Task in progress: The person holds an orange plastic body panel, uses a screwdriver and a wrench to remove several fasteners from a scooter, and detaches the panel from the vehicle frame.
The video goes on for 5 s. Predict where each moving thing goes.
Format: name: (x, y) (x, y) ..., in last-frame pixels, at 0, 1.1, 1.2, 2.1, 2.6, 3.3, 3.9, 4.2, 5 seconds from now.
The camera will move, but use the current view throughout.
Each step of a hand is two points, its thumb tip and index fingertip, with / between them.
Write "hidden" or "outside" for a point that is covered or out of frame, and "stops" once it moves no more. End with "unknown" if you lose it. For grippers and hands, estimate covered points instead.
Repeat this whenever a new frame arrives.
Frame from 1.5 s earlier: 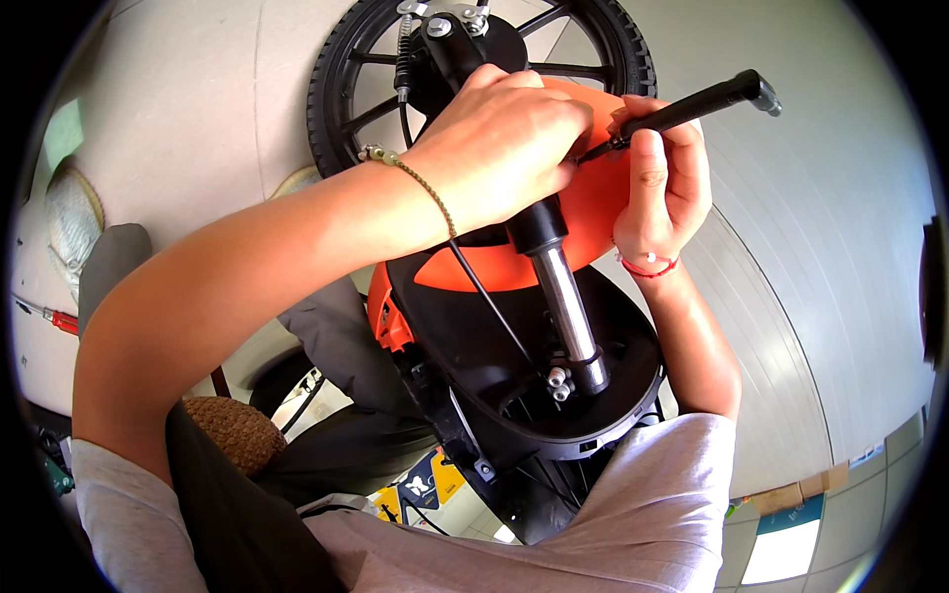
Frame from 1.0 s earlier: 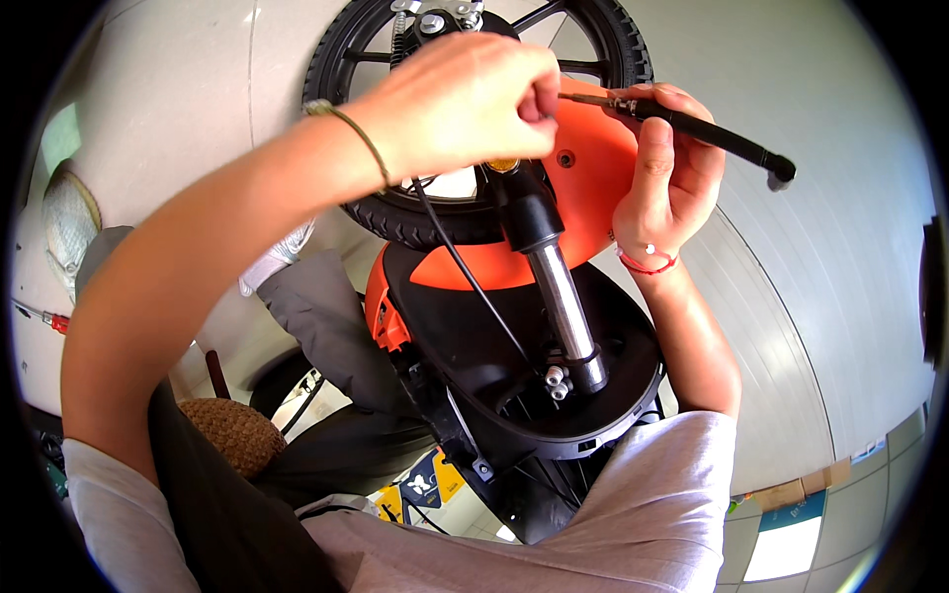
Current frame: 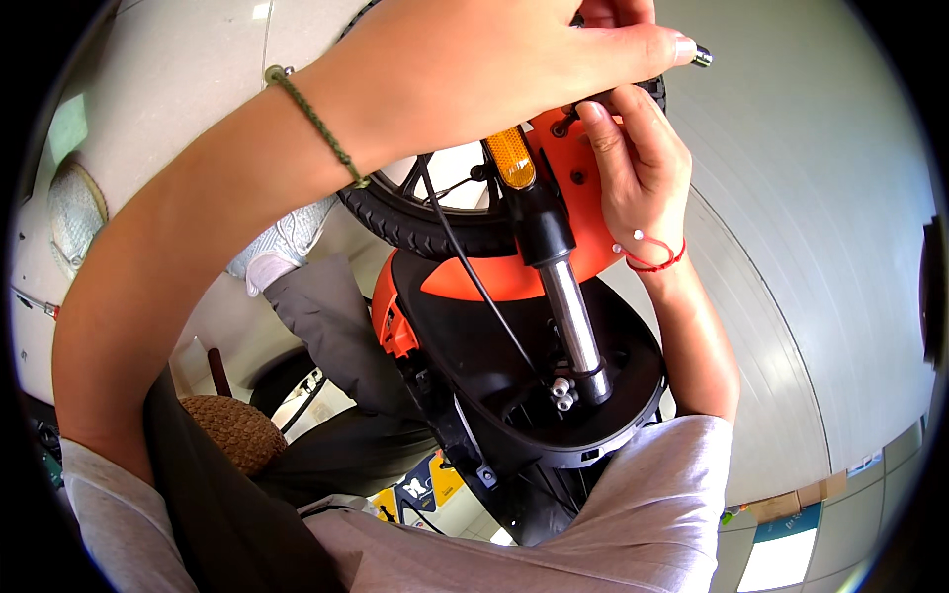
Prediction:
black L-shaped wrench with screwdriver bit: (630, 85) (576, 96) (570, 72) (593, 81) (608, 90) (628, 104) (615, 62) (609, 45) (631, 71)
left hand: (729, 67)/(656, 66) (571, 49)/(562, 37) (582, 33)/(561, 68) (631, 36)/(563, 78) (577, 90)/(534, 74) (576, 80)/(589, 62) (640, 88)/(574, 63) (615, 69)/(569, 61) (621, 105)/(622, 71)
right hand: (581, 109)/(583, 81) (542, 127)/(556, 92) (538, 127)/(548, 91) (556, 117)/(580, 105) (545, 129)/(577, 107) (557, 115)/(587, 103) (552, 116)/(578, 107) (566, 110)/(568, 93) (572, 114)/(576, 99)

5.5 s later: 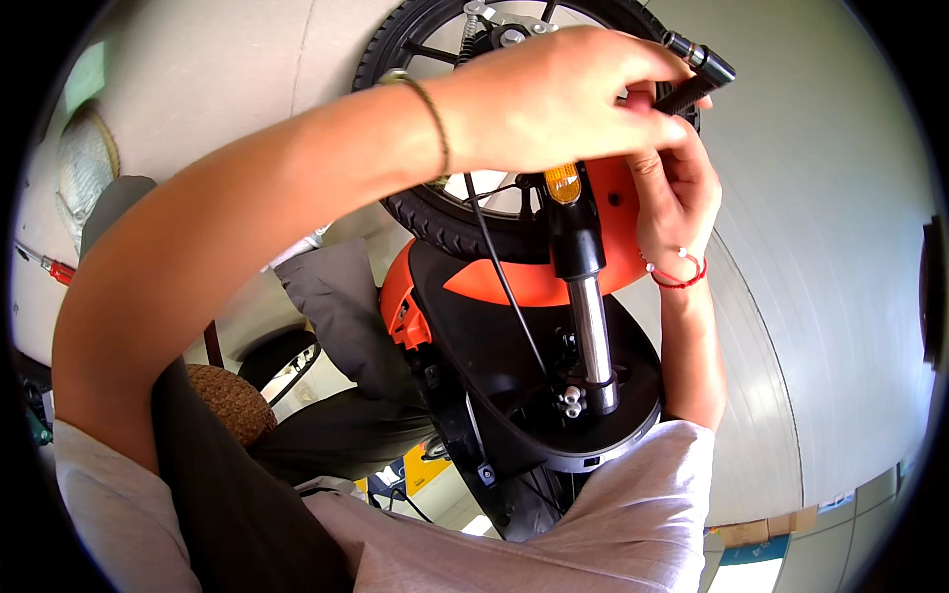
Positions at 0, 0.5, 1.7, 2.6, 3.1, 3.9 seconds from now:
black L-shaped wrench with screwdriver bit: (678, 98) (687, 101) (678, 100) (765, 100) (718, 67) (642, 99)
left hand: (670, 143)/(661, 122) (701, 131)/(689, 110) (599, 124)/(599, 106) (579, 138)/(574, 128) (572, 135)/(582, 118) (576, 149)/(577, 123)
right hand: (623, 140)/(628, 121) (634, 132)/(636, 125) (647, 126)/(652, 97) (753, 109)/(746, 80) (706, 73)/(700, 61) (662, 123)/(651, 113)

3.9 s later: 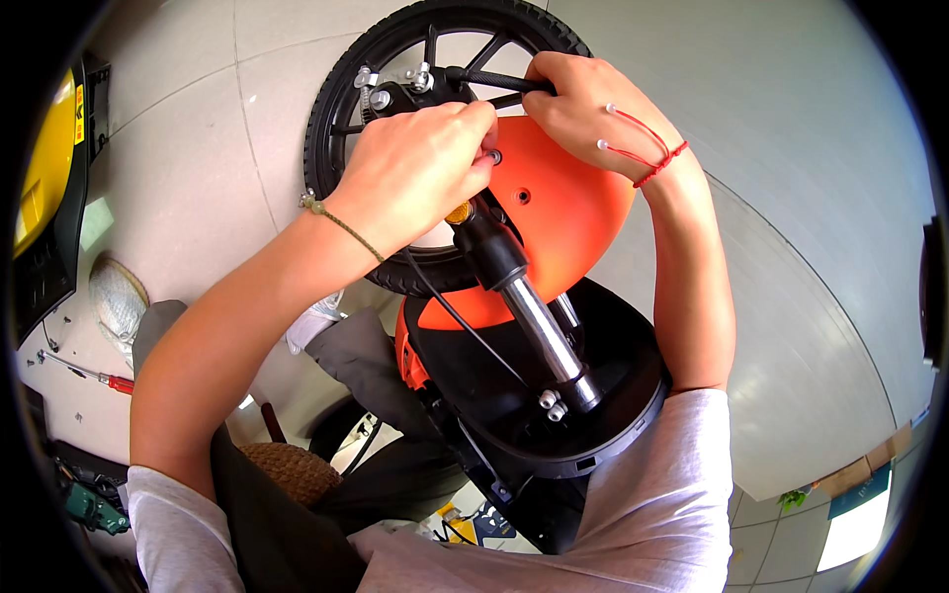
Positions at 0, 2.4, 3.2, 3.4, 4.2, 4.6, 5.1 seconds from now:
black L-shaped wrench with screwdriver bit: (522, 85) (526, 60) (525, 63) (528, 67) (531, 68) (529, 66) (542, 24)
small silver screw: (495, 156) hidden hidden hidden hidden hidden (156, 190)
left hand: (477, 163)/(469, 140) (476, 168)/(484, 164) (429, 127)/(421, 117) (249, 119)/(254, 114) (167, 169)/(176, 158) (163, 175)/(176, 158) (120, 283)/(122, 262)
right hand: (546, 97)/(544, 91) (551, 82)/(559, 89) (551, 83)/(555, 85) (548, 79)/(554, 78) (552, 81)/(564, 86) (550, 80)/(562, 82) (553, 48)/(553, 46)

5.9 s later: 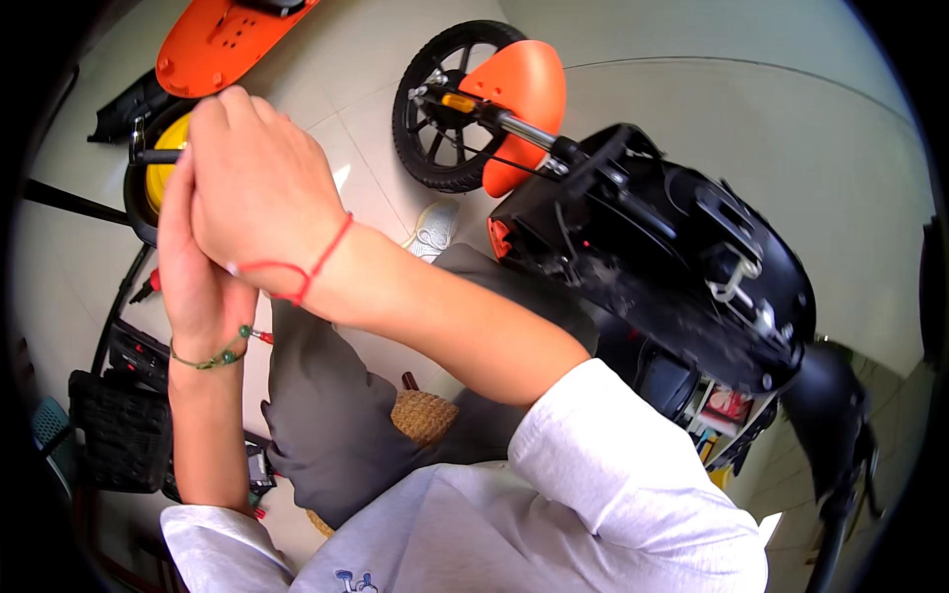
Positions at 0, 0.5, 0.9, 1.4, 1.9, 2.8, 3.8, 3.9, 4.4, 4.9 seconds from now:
black L-shaped wrench with screwdriver bit: (175, 156) (315, 206) (292, 171) (281, 174) (306, 178) (399, 121) (376, 39) (410, 32) (508, 79) (497, 77)
scooter steering assembly with front wheel and orange fender: (491, 113) (491, 113) (491, 113) (473, 131) (426, 114) (438, 131) (503, 112) stops
left hand: (183, 172)/(228, 137) (337, 194)/(351, 209) (315, 170)/(327, 182) (306, 169)/(318, 181) (335, 185)/(345, 185) (424, 132)/(436, 143) (383, 60)/(372, 61) (394, 56)/(384, 63) (459, 77)/(461, 81) (448, 94)/(449, 98)
right hand: (214, 174)/(220, 144) (657, 430)/(697, 415) unknown

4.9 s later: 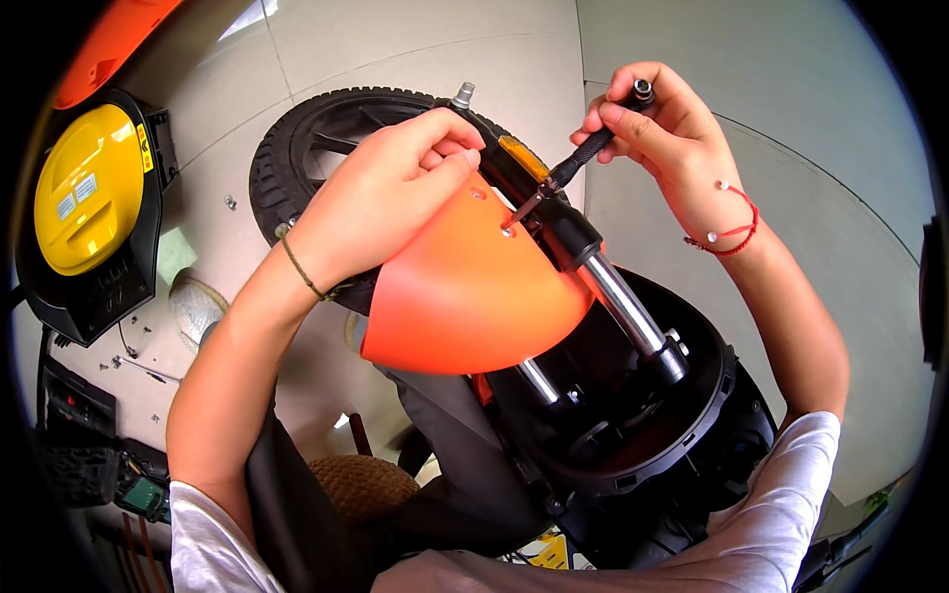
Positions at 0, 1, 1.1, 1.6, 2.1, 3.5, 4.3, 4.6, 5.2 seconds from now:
black L-shaped wrench with screwdriver bit: (581, 154) (587, 158) (584, 158) (573, 160) (569, 127) (557, 132) (561, 135) (566, 144) (562, 134)
left hand: (471, 157)/(470, 154) (467, 167)/(477, 164) (471, 167)/(478, 165) (573, 192)/(546, 213) (565, 185)/(513, 183) (557, 183)/(530, 179) (558, 187)/(545, 189) (558, 186)/(539, 181) (552, 187)/(537, 176)
right hand: (610, 108)/(604, 98) (638, 79)/(597, 74) (639, 80)/(598, 70) (614, 74)/(580, 57) (605, 48)/(566, 46) (564, 89)/(544, 63) (579, 106)/(562, 84) (566, 118)/(555, 84) (553, 132)/(551, 118)

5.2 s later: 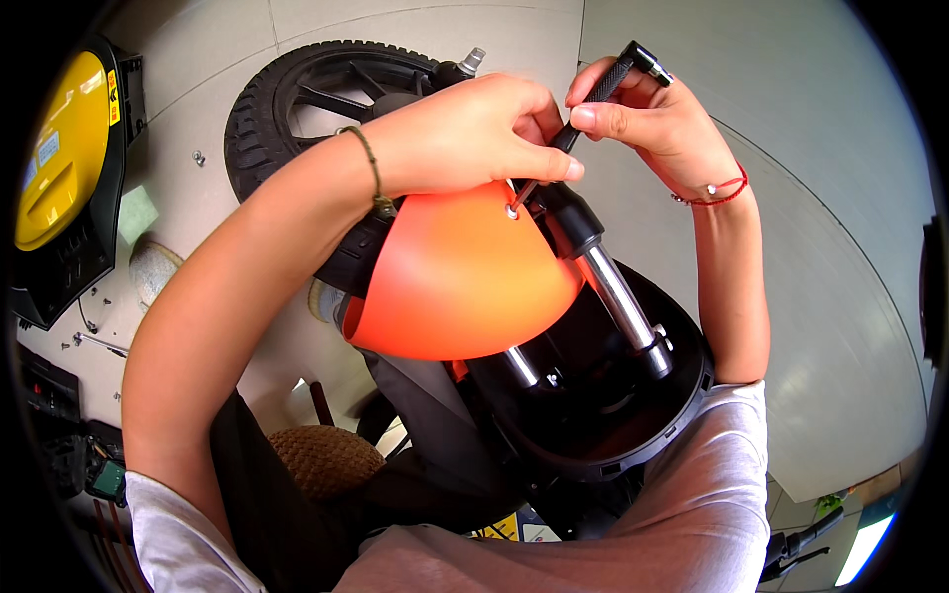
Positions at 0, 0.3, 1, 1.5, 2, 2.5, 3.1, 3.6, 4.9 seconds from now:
black L-shaped wrench with screwdriver bit: (581, 119) (579, 116) (569, 110) (573, 108) (573, 108) (565, 109) (580, 113) (574, 109) (606, 87)
left hand: (562, 171)/(545, 157) (559, 176)/(546, 161) (567, 163)/(545, 143) (576, 163)/(553, 159) (553, 172)/(535, 157) (543, 175)/(528, 164) (501, 204)/(515, 206) (500, 211)/(493, 199) (512, 207)/(492, 196)
right hand: (577, 117)/(572, 101) (588, 107)/(564, 73) (567, 115)/(553, 91) (570, 121)/(549, 99) (564, 116)/(545, 90) (565, 117)/(542, 85) (586, 116)/(567, 89) (579, 115)/(553, 71) (639, 70)/(613, 48)

